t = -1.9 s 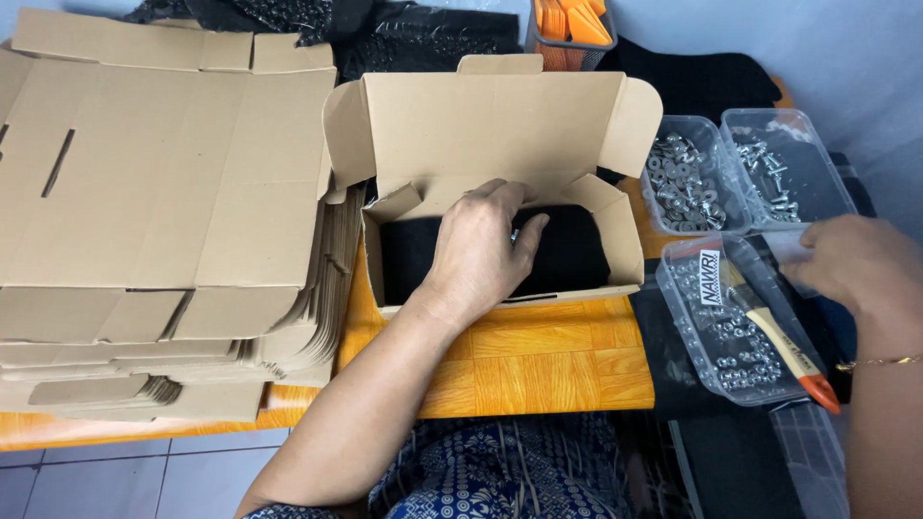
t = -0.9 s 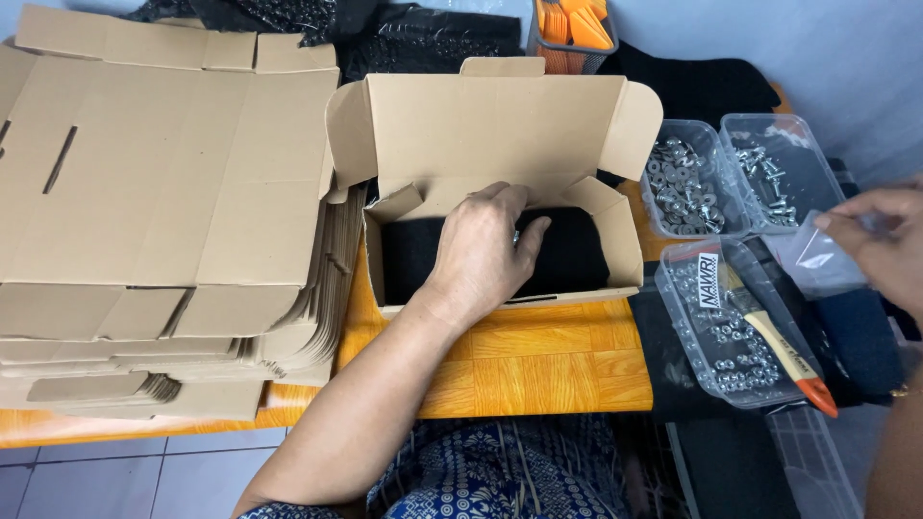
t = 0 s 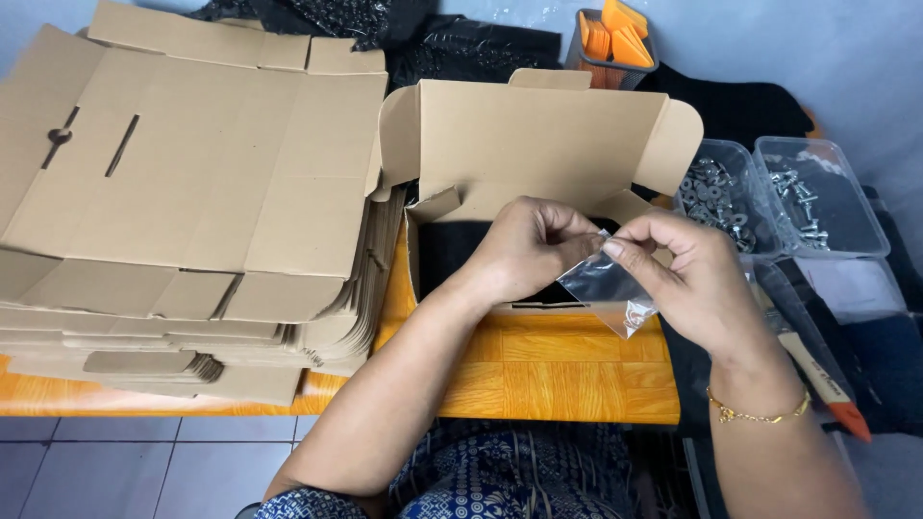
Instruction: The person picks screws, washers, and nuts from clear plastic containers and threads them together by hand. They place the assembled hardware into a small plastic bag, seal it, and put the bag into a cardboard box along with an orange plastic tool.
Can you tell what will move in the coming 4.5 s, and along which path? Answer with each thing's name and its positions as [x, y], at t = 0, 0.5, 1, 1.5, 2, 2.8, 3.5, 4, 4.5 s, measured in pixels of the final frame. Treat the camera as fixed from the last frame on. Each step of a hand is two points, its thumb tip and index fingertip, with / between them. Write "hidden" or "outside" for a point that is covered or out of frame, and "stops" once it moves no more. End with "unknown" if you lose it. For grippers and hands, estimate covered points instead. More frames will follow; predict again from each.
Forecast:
small clear zip bag: [611, 288] [603, 285] [622, 278] [614, 289] [601, 223] [605, 231] [612, 228] [599, 234] [586, 224]
left hand: [603, 244]/[606, 250] [588, 258]/[593, 255] [605, 254]/[573, 271] [601, 246]/[593, 262] [600, 235]/[586, 247] [612, 245]/[597, 257] [604, 263]/[624, 185] [588, 255]/[584, 223] [586, 258]/[590, 233]
right hand: [610, 245]/[608, 253] [598, 242]/[595, 249] [621, 232]/[624, 236] [610, 249]/[606, 245] [599, 258]/[608, 249] [613, 242]/[604, 250] [623, 232]/[630, 225] [619, 242]/[606, 241] [571, 263]/[576, 265]

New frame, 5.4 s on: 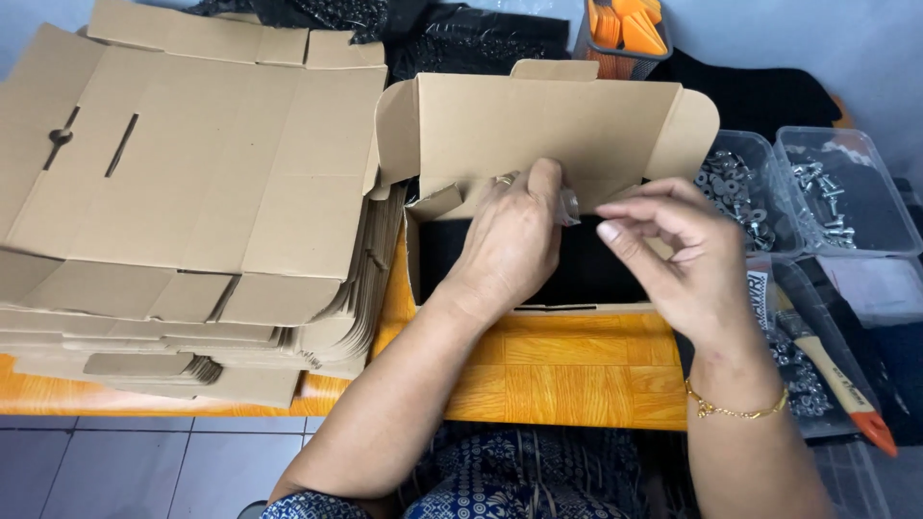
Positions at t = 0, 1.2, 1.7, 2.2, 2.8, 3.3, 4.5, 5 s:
small clear zip bag: [567, 209] [574, 223] [571, 230] [563, 206] [550, 193] [569, 224] [580, 211] [577, 212]
left hand: [551, 227]/[557, 193] [548, 236]/[556, 209] [563, 243]/[557, 219] [562, 228]/[545, 197] [546, 217]/[532, 181] [556, 238]/[549, 209] [595, 257]/[570, 187] [587, 243]/[567, 208]
right hand: [603, 229]/[600, 208] [590, 205]/[589, 186] [568, 227]/[573, 216] [624, 193]/[605, 186] [547, 245]/[547, 237] [578, 214]/[586, 188] [597, 211]/[602, 216] [586, 214]/[592, 227]

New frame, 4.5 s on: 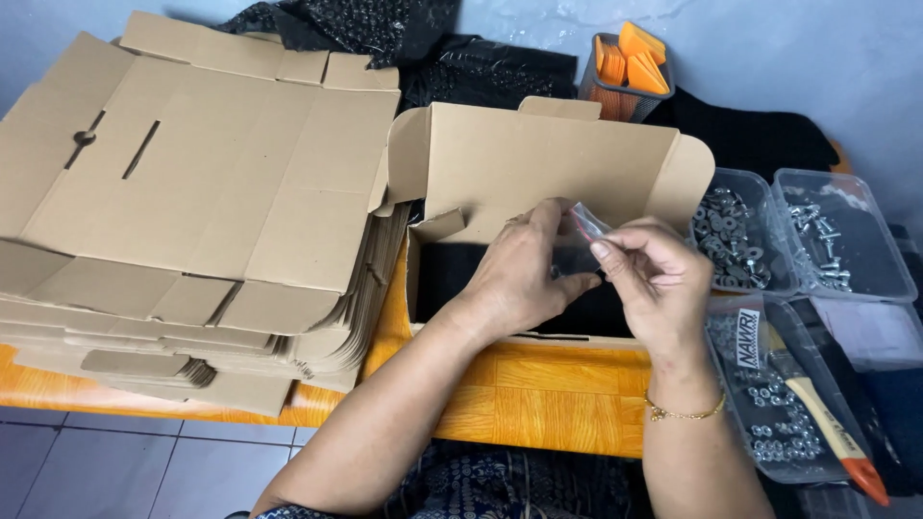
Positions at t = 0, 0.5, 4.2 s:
left hand: [593, 284]/[572, 214] [585, 269]/[568, 234] [580, 270]/[562, 237]
right hand: [597, 239]/[601, 244] [585, 241]/[591, 255] outside

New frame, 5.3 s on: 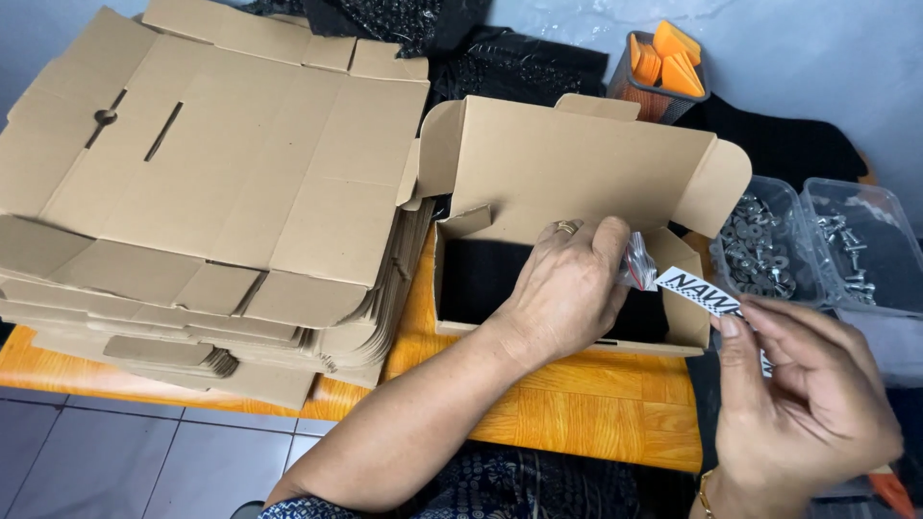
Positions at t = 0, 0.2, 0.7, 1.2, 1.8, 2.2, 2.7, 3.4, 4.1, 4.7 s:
small clear zip bag: [637, 264] [639, 265] [642, 263] [642, 269] [644, 275] [639, 276] [631, 275] [660, 274] [644, 287] [653, 280]
white NAWRI sticker: [699, 293] [699, 287] [643, 287] [664, 277] [653, 279] [638, 274] [645, 276] [654, 279] [637, 285] [639, 272]
left hand: [612, 277]/[617, 250] [610, 278]/[617, 251] [616, 275]/[621, 260] [619, 266]/[622, 258] [621, 276]/[625, 259] [625, 270]/[620, 261] [624, 273]/[621, 261] [654, 317]/[660, 287] [661, 310]/[660, 297] [649, 286]/[668, 263]
right hand: [720, 303]/[753, 300] [721, 296]/[751, 292] [669, 287]/[669, 283] [705, 290]/[707, 288] [679, 278]/[681, 276] [645, 268]/[642, 254] [635, 268]/[633, 259] [705, 261]/[718, 247] [671, 264]/[679, 244] [681, 265]/[686, 261]

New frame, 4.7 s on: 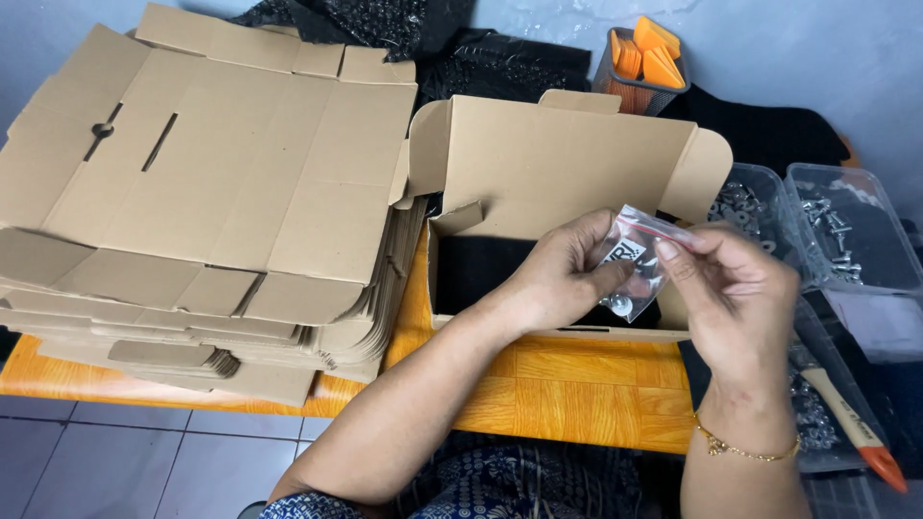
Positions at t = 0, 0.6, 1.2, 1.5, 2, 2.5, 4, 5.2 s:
small clear zip bag: [637, 262] [618, 272] [618, 267] [627, 265] [618, 281] [617, 263] [586, 259] [602, 256]
white NAWRI sticker: [623, 255] [601, 282] [593, 276] [601, 272] [599, 284] [594, 263] [579, 251] hidden
left hand: [634, 269]/[651, 245] [635, 256]/[621, 265] [623, 240]/[623, 245] [622, 244]/[625, 249] [630, 260]/[625, 262] [618, 221]/[619, 210] [542, 276]/[545, 259] [593, 253]/[583, 237]
right hand: [663, 246]/[667, 243] [649, 259]/[649, 263] [656, 270]/[658, 273] [663, 267]/[665, 283] [643, 267]/[642, 282] [647, 262]/[650, 257] [598, 280]/[595, 270] [703, 70]/[713, 65]

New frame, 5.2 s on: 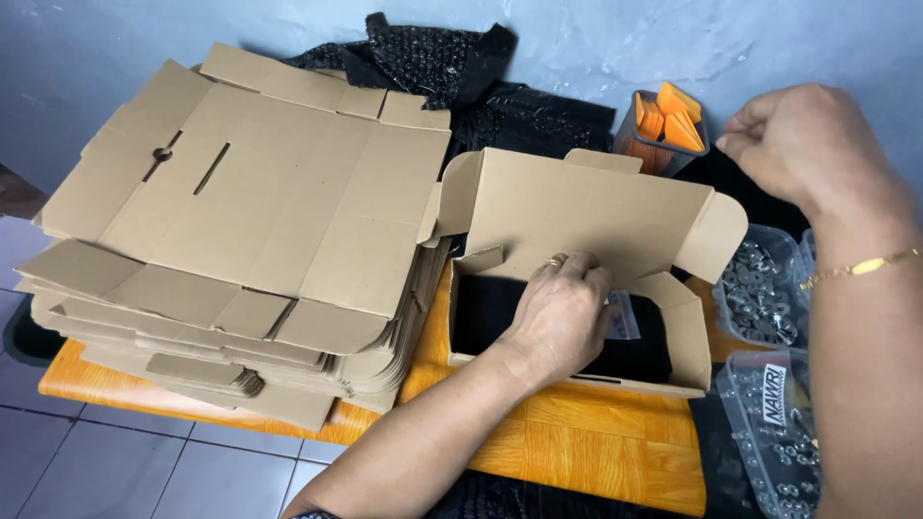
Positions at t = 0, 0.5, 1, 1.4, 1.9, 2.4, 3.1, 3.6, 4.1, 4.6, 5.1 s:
orange plastic scraper: hidden [669, 100] [669, 96] [667, 87] [783, 68] [674, 276] [622, 348] [620, 351] [610, 349] [602, 352] [602, 352]
left hand: [610, 307]/[601, 290] [611, 311]/[603, 295] [610, 315]/[603, 300] [610, 317]/[602, 304] [621, 306]/[607, 275] [621, 292]/[632, 286] [557, 336]/[591, 346] [594, 353]/[586, 308] [568, 347]/[581, 326] [561, 329]/[584, 309] [536, 276]/[515, 255]
right hand: [724, 144]/[734, 139] [654, 127]/[684, 96] [697, 108]/[703, 118] [694, 76]/[690, 94] [853, 35]/[851, 36] [716, 295]/[726, 263] [638, 360]/[635, 331] [638, 369]/[630, 326] [619, 364]/[619, 335] [657, 318]/[653, 282] [694, 324]/[693, 292]

